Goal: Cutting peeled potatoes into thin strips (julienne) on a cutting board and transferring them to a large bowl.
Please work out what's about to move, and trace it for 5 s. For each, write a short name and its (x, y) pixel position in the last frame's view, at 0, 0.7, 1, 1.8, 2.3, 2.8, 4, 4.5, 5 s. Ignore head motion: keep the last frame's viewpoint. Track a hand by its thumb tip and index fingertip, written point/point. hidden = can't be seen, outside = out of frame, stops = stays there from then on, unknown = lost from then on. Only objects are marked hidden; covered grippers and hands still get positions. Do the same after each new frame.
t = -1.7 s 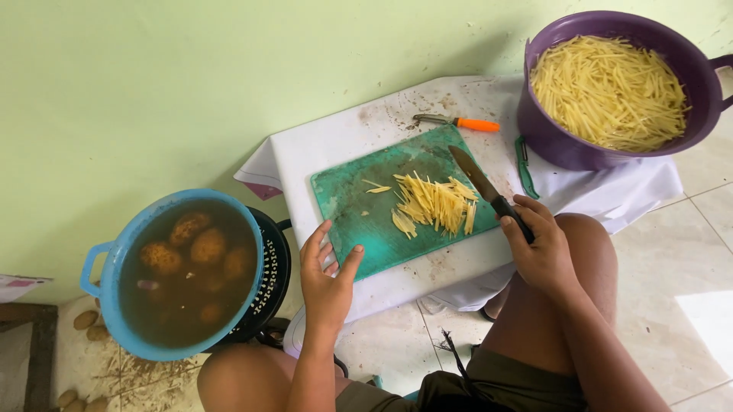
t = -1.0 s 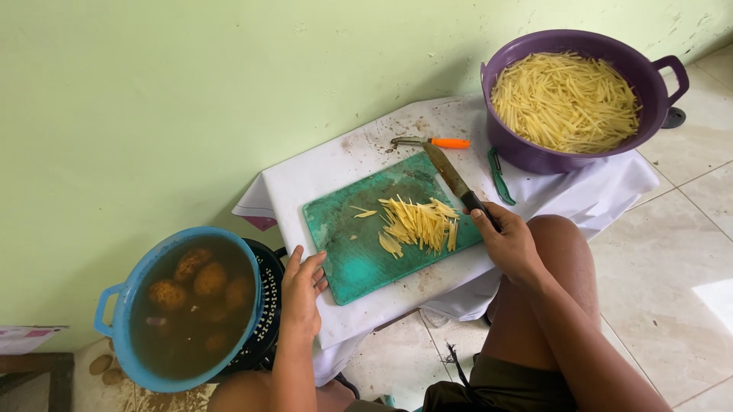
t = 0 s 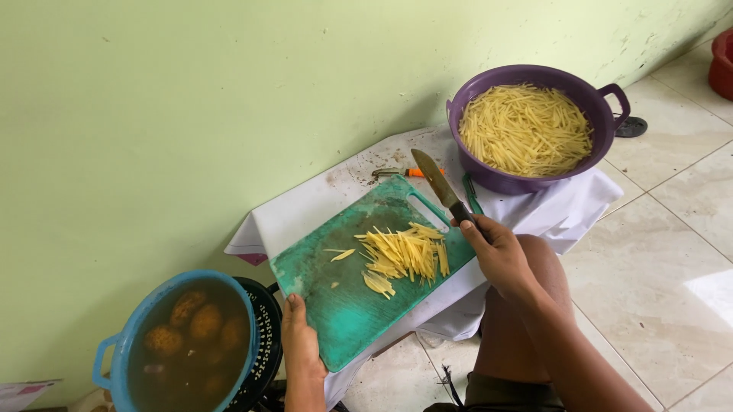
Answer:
green cutting board: (372, 272) (386, 201) (382, 195) (372, 189) (370, 188) (367, 186) (378, 184) stops
black-handled knife: (448, 197) (419, 252) (421, 230) (474, 214) (458, 223) (465, 216) (468, 208) (481, 208) (458, 216)
small pile of potato strips: (403, 254) (428, 187) (433, 182) (435, 178) hidden hidden hidden hidden hidden
left hand: (292, 299)/(309, 289) (312, 211)/(328, 203) (317, 212)/(335, 210) (325, 215)/(336, 205) (320, 215)/(334, 217) (322, 217)/(334, 214) (333, 220)/(347, 211) stops
right hand: (465, 226)/(452, 225) (440, 272)/(435, 255) (439, 258)/(439, 239) (481, 245)/(488, 229) (466, 253)/(472, 235) (470, 246)/(477, 227) (474, 238)/(486, 223) (484, 235)/(496, 221) (462, 247)/(475, 228)

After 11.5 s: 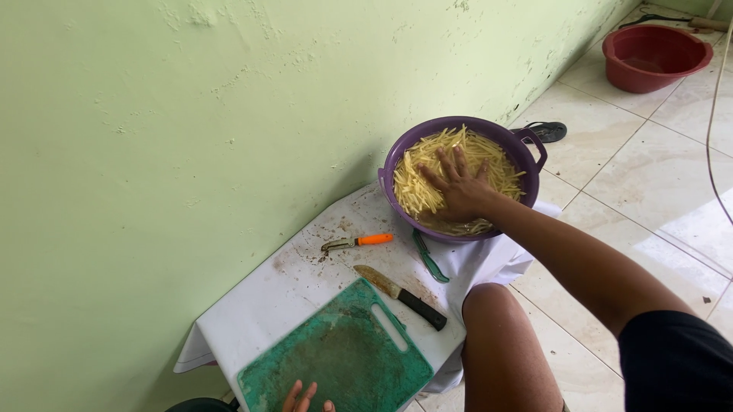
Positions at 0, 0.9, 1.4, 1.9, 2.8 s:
right hand: (425, 215)/(420, 168) (421, 195)/(430, 162) (447, 170)/(443, 165) (437, 134)/(432, 121) (596, 222)/(585, 210)

